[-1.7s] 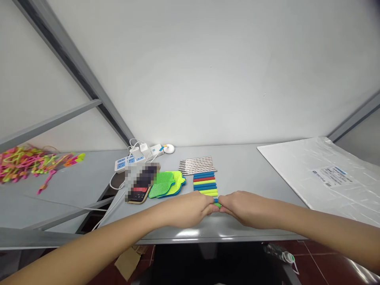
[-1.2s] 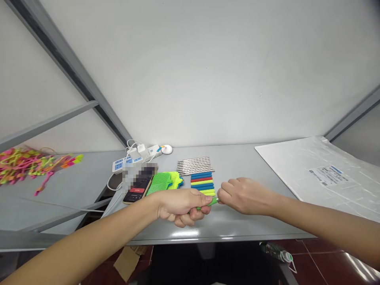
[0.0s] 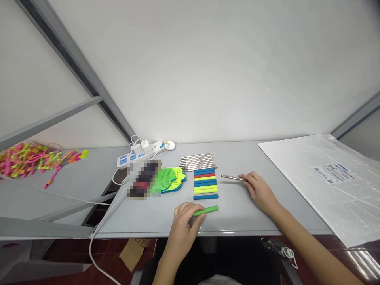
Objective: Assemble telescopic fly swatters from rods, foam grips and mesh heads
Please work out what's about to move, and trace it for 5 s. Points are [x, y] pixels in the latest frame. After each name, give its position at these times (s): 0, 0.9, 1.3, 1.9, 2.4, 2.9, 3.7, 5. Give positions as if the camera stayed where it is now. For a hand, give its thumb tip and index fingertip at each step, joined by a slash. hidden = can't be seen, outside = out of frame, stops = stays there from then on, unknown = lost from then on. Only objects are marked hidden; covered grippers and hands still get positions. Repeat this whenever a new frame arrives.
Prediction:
green foam grip: [205, 211] [207, 201] stops
telescopic metal rod: [235, 178] [227, 166] [195, 145] [226, 165] [220, 166] [217, 167] [214, 168] [218, 168]
left hand: [202, 214]/[205, 212] [200, 202]/[203, 203] [200, 204]/[203, 203] [202, 204]/[204, 198] [202, 204]/[204, 196] [201, 204]/[203, 196] [201, 204]/[202, 194] [201, 200]/[200, 189]
right hand: [245, 182]/[239, 177] [238, 170]/[233, 167] [208, 144]/[204, 143] [226, 165]/[227, 165] [220, 163]/[221, 164] [219, 163]/[217, 166] [215, 166]/[212, 166] [218, 160]/[219, 157]

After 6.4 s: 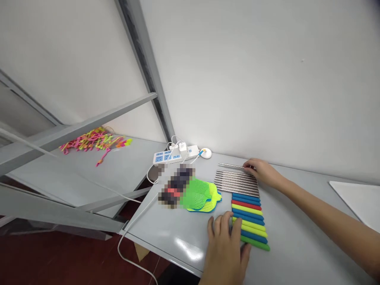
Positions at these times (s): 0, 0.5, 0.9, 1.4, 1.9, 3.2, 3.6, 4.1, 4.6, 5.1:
left hand: [249, 244]/[243, 221] [252, 245]/[242, 220] [249, 243]/[242, 220] [244, 240]/[241, 218] [244, 248]/[238, 222] [230, 275]/[225, 243] [229, 276]/[222, 243] [236, 265]/[232, 237] [242, 253]/[243, 240] [239, 249]/[244, 240]
right hand: [247, 168]/[244, 170] [243, 168]/[239, 172] [246, 169]/[241, 171] [282, 226]/[284, 204] [279, 258]/[287, 232] outside/[290, 255] outside/[328, 275] outside/[293, 263] [233, 173]/[233, 169] [223, 169]/[222, 164]

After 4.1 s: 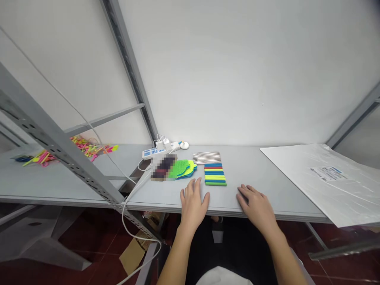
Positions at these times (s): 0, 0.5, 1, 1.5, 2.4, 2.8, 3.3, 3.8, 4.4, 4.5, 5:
green foam grip: [216, 184] [216, 184] [216, 184] [216, 184] [214, 185] [208, 183] [204, 186] [212, 189] stops
telescopic metal rod: [206, 153] [204, 153] [205, 155] [210, 137] [244, 187] [247, 186] [248, 190] [244, 190] [240, 192] [239, 191] [232, 193]
left hand: [205, 192]/[202, 180] [209, 188]/[209, 181] [207, 188]/[210, 182] [208, 186]/[210, 181] [209, 188]/[209, 186] [199, 180]/[198, 181] [210, 183]/[208, 184] [217, 191]/[217, 191] [218, 194]/[219, 193] [218, 194]/[219, 192] [217, 194]/[218, 190]
right hand: [239, 193]/[238, 189] [202, 151]/[202, 150] [197, 153]/[196, 151] [209, 134]/[209, 134] [262, 189]/[261, 190] [266, 192]/[265, 191] [268, 188]/[266, 189] [267, 188]/[263, 189] [262, 187]/[259, 189] [262, 187]/[259, 189] [240, 189]/[240, 200]

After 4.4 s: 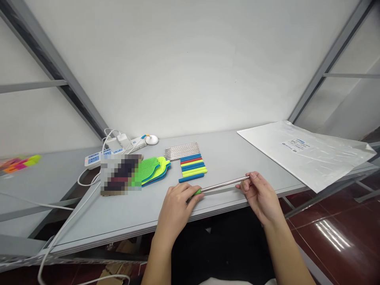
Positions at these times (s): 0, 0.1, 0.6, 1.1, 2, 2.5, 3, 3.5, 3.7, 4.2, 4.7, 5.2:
green foam grip: [197, 192] [197, 192] [196, 192] [195, 190] [205, 193] [204, 193] [203, 194] [203, 193] [203, 193] hidden hidden hidden
telescopic metal rod: [226, 184] [226, 183] [218, 188] [200, 173] [213, 166] [197, 173] [208, 170] [208, 171] [207, 173] [207, 173] [201, 171] [204, 175]
left hand: [202, 195]/[203, 192] [201, 195]/[203, 191] [200, 196]/[201, 189] [198, 193]/[200, 190] [207, 197]/[211, 198] [202, 198]/[209, 199] [205, 197]/[207, 203] [206, 197]/[207, 201] [205, 197]/[209, 198] [206, 197]/[212, 196] [204, 197]/[211, 196] [204, 197]/[207, 197]
right hand: [252, 174]/[248, 177] [251, 173]/[248, 177] [228, 183]/[229, 196] [204, 157]/[202, 166] [212, 160]/[208, 174] [198, 169]/[198, 183] [206, 167]/[205, 179] [207, 168]/[205, 181] [204, 170]/[203, 182] [206, 170]/[204, 183] [197, 171]/[191, 174] [202, 181]/[197, 182]

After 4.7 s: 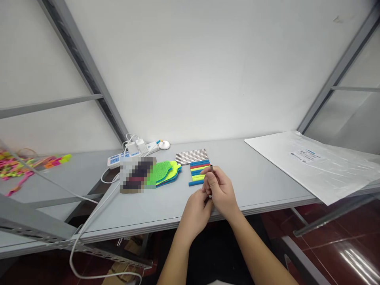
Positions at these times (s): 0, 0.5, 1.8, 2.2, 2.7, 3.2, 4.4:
green foam grip: hidden hidden [235, 191] [229, 205] hidden hidden [218, 189]
telescopic metal rod: [211, 174] [213, 178] [241, 178] [222, 197] [212, 199] [213, 201] [188, 189]
green mesh swatter head: [159, 173] [159, 173] [208, 177] [194, 189] [166, 192] [170, 188] [148, 191]
left hand: [212, 199]/[219, 198] [213, 199]/[216, 199] [202, 198]/[212, 194] [209, 194]/[219, 184] [181, 191]/[186, 179] [189, 192]/[200, 186] [173, 186]/[181, 182]
right hand: [209, 173]/[202, 176] [212, 184]/[207, 185] [226, 185]/[223, 184] [215, 202]/[216, 202] [220, 204]/[215, 193] [221, 206]/[215, 195] [229, 190]/[225, 189]

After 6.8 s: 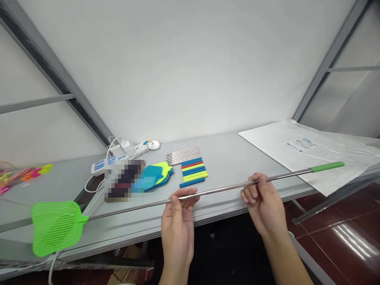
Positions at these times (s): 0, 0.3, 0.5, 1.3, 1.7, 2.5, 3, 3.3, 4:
green foam grip: [328, 166] [338, 180] [312, 174] [340, 169] [375, 171] outside [370, 191] [357, 193] [297, 198]
telescopic metal rod: [203, 193] [210, 195] [195, 192] [214, 179] [235, 175] [266, 186] [274, 197] [258, 197] [242, 201]
green mesh swatter head: [57, 226] [62, 216] [45, 217] [89, 185] [127, 173] [149, 191] [155, 206] [131, 205] [169, 206]
left hand: [175, 196]/[187, 192] [176, 197]/[189, 194] [155, 193]/[167, 191] [159, 178]/[169, 180] [190, 171]/[197, 172] [161, 189]/[170, 184] [174, 202]/[183, 195] [147, 199]/[157, 192] [192, 202]/[201, 195]
right hand: [261, 177]/[254, 181] [246, 185]/[238, 192] [263, 176]/[255, 179] [307, 167]/[296, 170] [285, 171]/[273, 170] [284, 179]/[274, 187] [253, 192]/[243, 195] [260, 195]/[253, 193] [210, 207]/[208, 204]

